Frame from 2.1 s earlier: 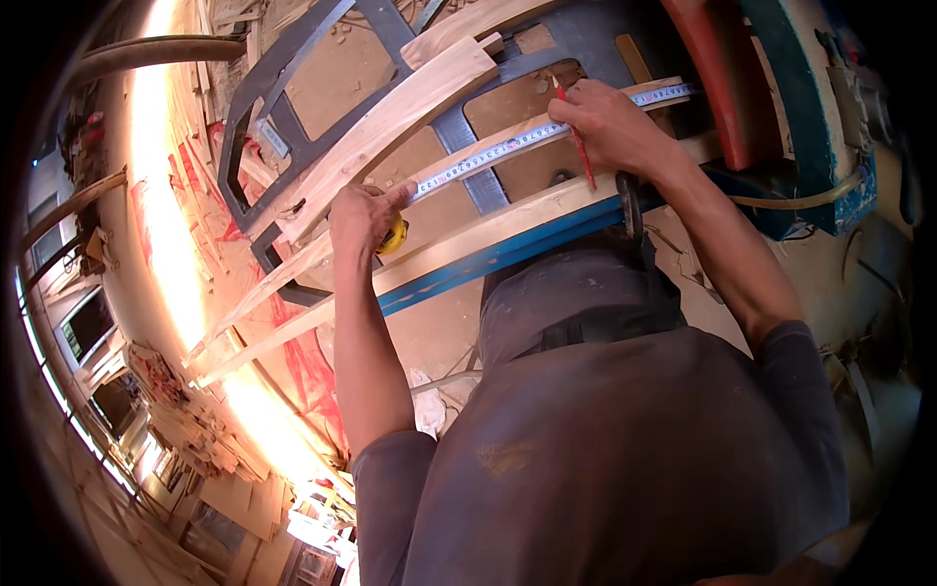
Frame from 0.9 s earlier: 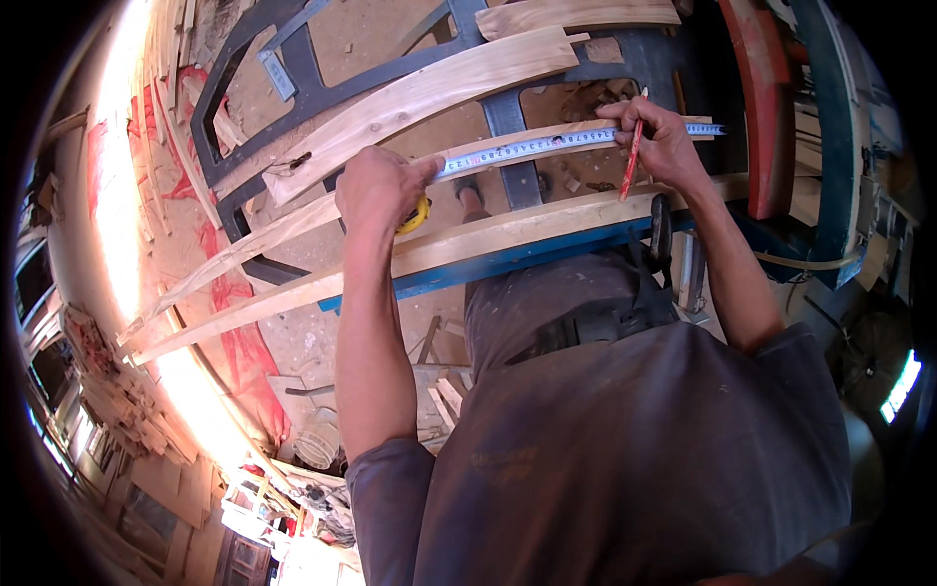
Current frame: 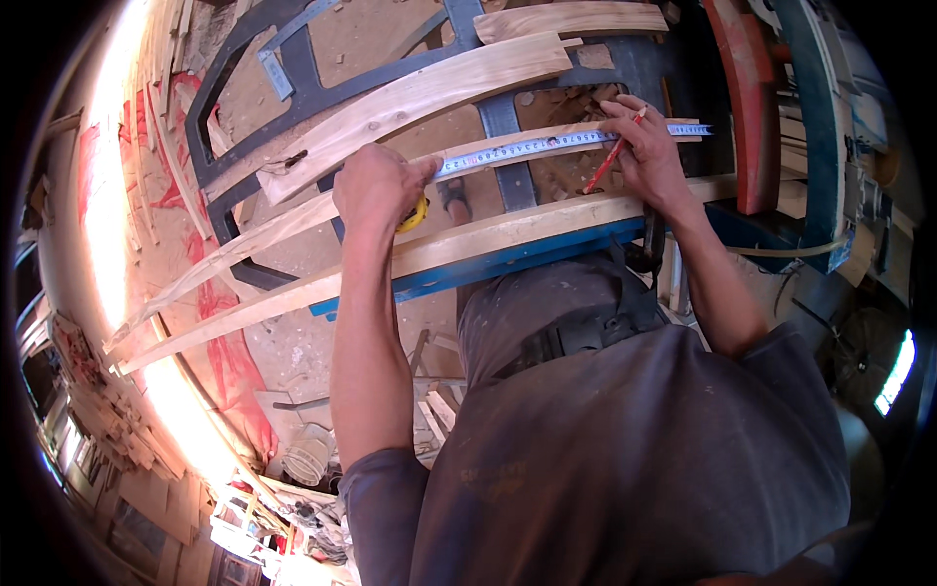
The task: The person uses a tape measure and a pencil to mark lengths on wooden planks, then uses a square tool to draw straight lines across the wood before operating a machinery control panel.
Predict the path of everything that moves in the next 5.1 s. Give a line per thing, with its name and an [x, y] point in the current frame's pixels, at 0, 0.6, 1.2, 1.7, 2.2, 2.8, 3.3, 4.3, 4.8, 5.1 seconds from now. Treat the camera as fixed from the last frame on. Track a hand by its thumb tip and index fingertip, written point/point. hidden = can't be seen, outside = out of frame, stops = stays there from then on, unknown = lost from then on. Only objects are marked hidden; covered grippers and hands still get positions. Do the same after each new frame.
yellow tape measure: [413, 212] [412, 213] [412, 211] [397, 214] [386, 216] [377, 218] stops
red pencil: [615, 149] [617, 155] [617, 156] [677, 165] [723, 139] [704, 105] [697, 97] [686, 92] stops
left hand: [436, 167]/[402, 188] [438, 167]/[402, 191] [437, 167]/[400, 189] [424, 167]/[390, 189] [415, 167]/[381, 195] [407, 168]/[378, 194] [405, 166]/[375, 195] [399, 168]/[374, 192] stops
right hand: [618, 143]/[608, 130] [626, 144]/[617, 133] [626, 143]/[616, 133] [657, 131]/[652, 107] [683, 126]/[678, 126] [675, 117]/[670, 119] [669, 116]/[665, 119] [664, 107]/[662, 116] stops

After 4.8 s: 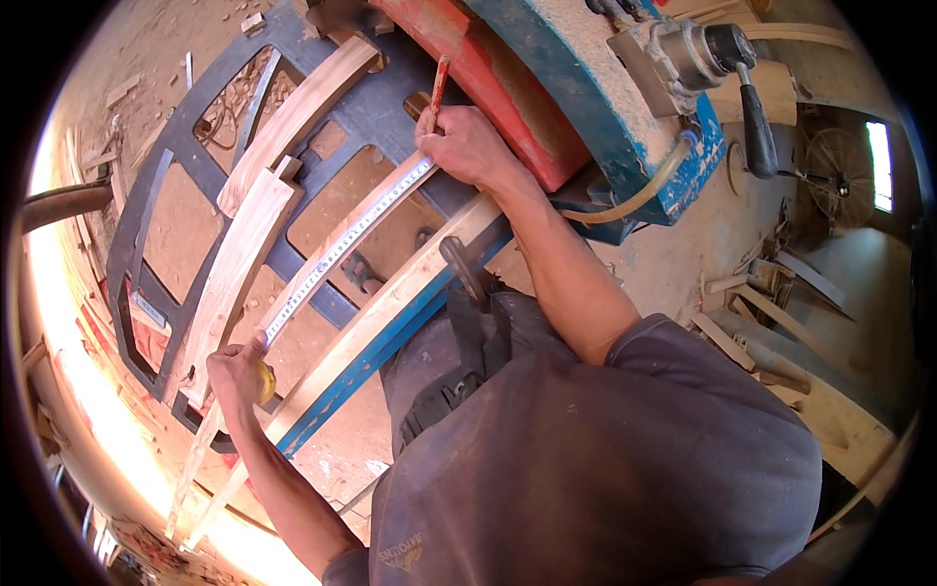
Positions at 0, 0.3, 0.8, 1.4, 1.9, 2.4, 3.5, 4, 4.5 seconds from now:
yellow tape measure: [265, 382] [265, 382] [263, 386] [258, 397] [257, 400] [258, 395] [251, 369] [189, 351] hidden
red pencil: [436, 95] [434, 95] [426, 247] [422, 252] [419, 255] [416, 255] [448, 254] [447, 242] [403, 259]
left hand: [259, 334]/[258, 358] [259, 335]/[258, 358] [258, 334]/[255, 364] [256, 342]/[253, 370] [253, 346]/[253, 369] [256, 344]/[255, 366] [221, 330]/[231, 349] [160, 320]/[167, 338] [156, 267]/[164, 279]
right hand: [425, 136]/[427, 139] [425, 137]/[425, 139] [412, 226]/[397, 206] [406, 231]/[395, 213] [405, 237]/[393, 214] [401, 241]/[392, 213] [420, 227]/[404, 211] [427, 227]/[410, 198] [400, 248]/[394, 228]

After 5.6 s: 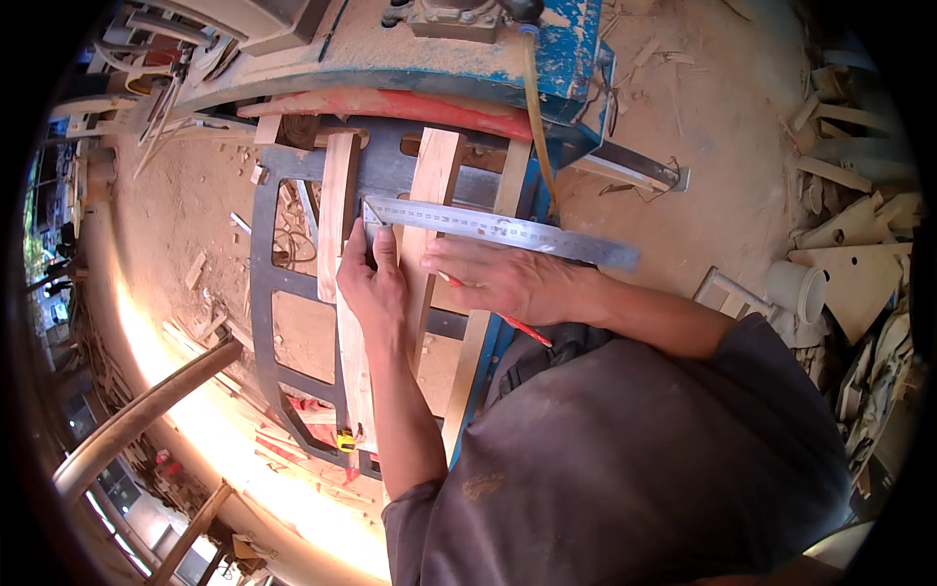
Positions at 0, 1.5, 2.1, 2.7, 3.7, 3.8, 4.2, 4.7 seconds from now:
red pencil: [498, 312] [655, 277] [626, 259] [602, 237] [617, 253] [623, 255] [601, 253] [553, 284]
steel try square: [476, 224] [550, 238] [550, 240] [554, 242] [560, 242] [561, 243] [555, 255] [506, 246]
long narrow wooden plank: [416, 293] [489, 253] [500, 253] [502, 255] [514, 246] [516, 247] [512, 254] [459, 373]
left hand: [382, 227]/[369, 216] [501, 242]/[475, 224] [506, 245]/[481, 225] [507, 246]/[482, 225] [510, 243]/[488, 230] [510, 244]/[488, 231] [503, 254]/[483, 246] [513, 258]/[489, 247]
right hand: [472, 292]/[460, 288] [621, 274]/[608, 258] [597, 256]/[590, 244] [576, 238]/[565, 225] [593, 244]/[584, 239] [598, 249]/[588, 243] [574, 244]/[565, 237] [544, 290]/[528, 272]

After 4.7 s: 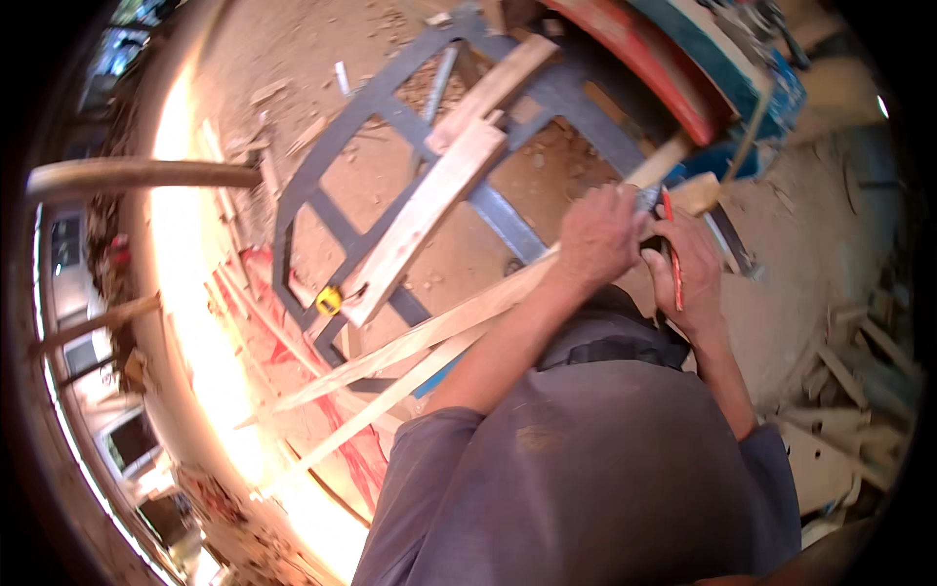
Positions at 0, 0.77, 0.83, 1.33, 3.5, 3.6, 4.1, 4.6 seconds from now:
red pencil: [672, 249] [585, 229] [578, 221] [428, 106] [514, 201] [507, 198] [504, 190] [502, 192]
steel try square: [649, 199] [525, 200] [518, 191] [407, 113] [366, 122] stops
long narrow wooden plank: [498, 299] [425, 330] [423, 331] [420, 329] [450, 252] [449, 243] [446, 235] [442, 238]
left hand: [639, 217]/[629, 194] [522, 253]/[492, 220] [513, 268]/[480, 235] [507, 298]/[473, 260] [412, 306]/[401, 283] [408, 305]/[395, 280] [403, 299]/[399, 285] [399, 303]/[398, 299]
right hand: [659, 252]/[661, 226] [588, 236]/[578, 219] [585, 229]/[574, 211] [438, 110]/[417, 101] [510, 211]/[504, 194] [504, 205]/[500, 190] [498, 193]/[496, 185] [496, 192]/[492, 187]

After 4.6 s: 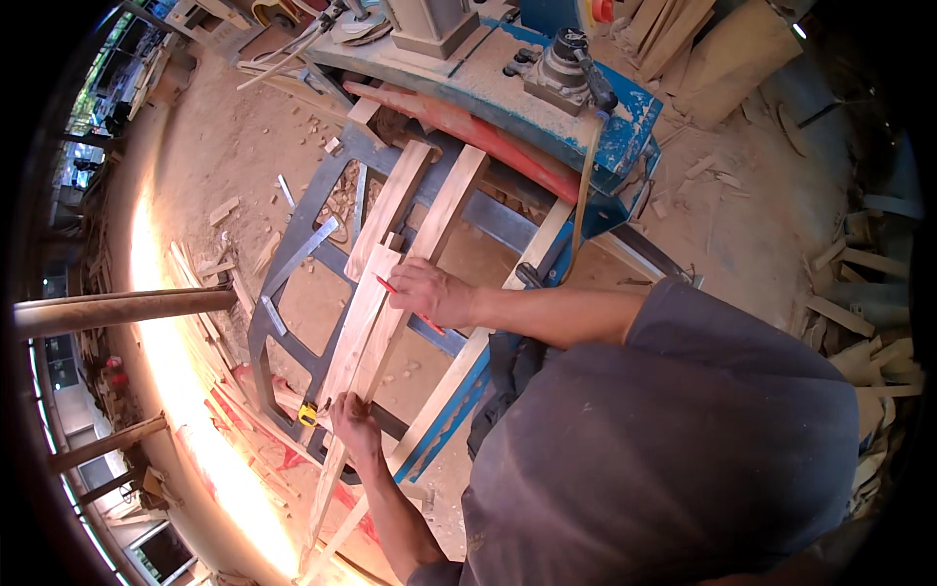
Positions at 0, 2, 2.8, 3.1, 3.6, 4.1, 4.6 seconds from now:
red pencil: [410, 305] [518, 299] [512, 256] [535, 222] [535, 202] [535, 185] [526, 177]
steel try square: [297, 256] [297, 256] [332, 363] [435, 251] [437, 241] stops
left hand: [363, 407]/[361, 405] [292, 311]/[267, 320] [356, 391]/[338, 379] [438, 347]/[416, 336] [418, 339]/[422, 336] [421, 334]/[419, 327] [421, 330]/[427, 330]
right hand: [405, 307]/[400, 303] [510, 296]/[504, 295] [504, 259]/[495, 248] [520, 238]/[515, 208] [512, 204]/[511, 187] [516, 184]/[514, 178] [510, 176]/[509, 169]

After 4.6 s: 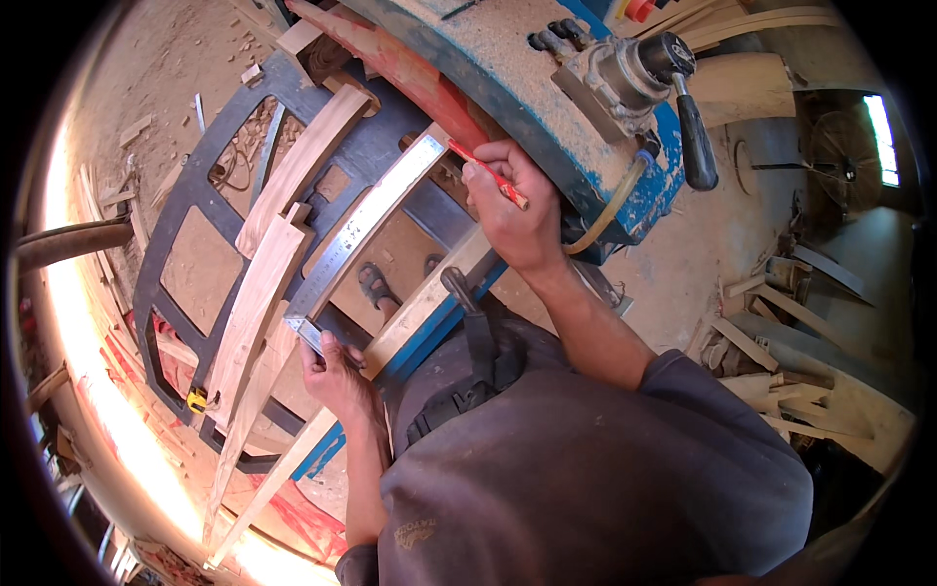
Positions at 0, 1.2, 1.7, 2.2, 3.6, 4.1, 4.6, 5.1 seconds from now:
red pencil: [488, 173] [489, 145] [487, 147] [485, 148] [436, 248] [401, 266] [359, 287] hidden
steel try square: [356, 231] [358, 228] [359, 228] [360, 227] [341, 266] [165, 268] [150, 284] [136, 324]
long narrow wooden plank: [277, 349] [277, 349] [277, 349] [277, 349] [277, 349] [277, 349] [277, 349] [267, 385]
left hand: [321, 329]/[328, 328] [324, 329]/[331, 326] [321, 332]/[330, 334] [320, 332]/[332, 334] [288, 366]/[299, 359] [185, 345]/[190, 340] [196, 332]/[182, 330] [271, 409]/[249, 403]
right hand: [469, 168]/[468, 156] [482, 139]/[475, 134] [477, 146]/[472, 136] [474, 145]/[468, 137] [435, 260]/[423, 242] [411, 287]/[387, 267] [334, 294]/[331, 282] unknown

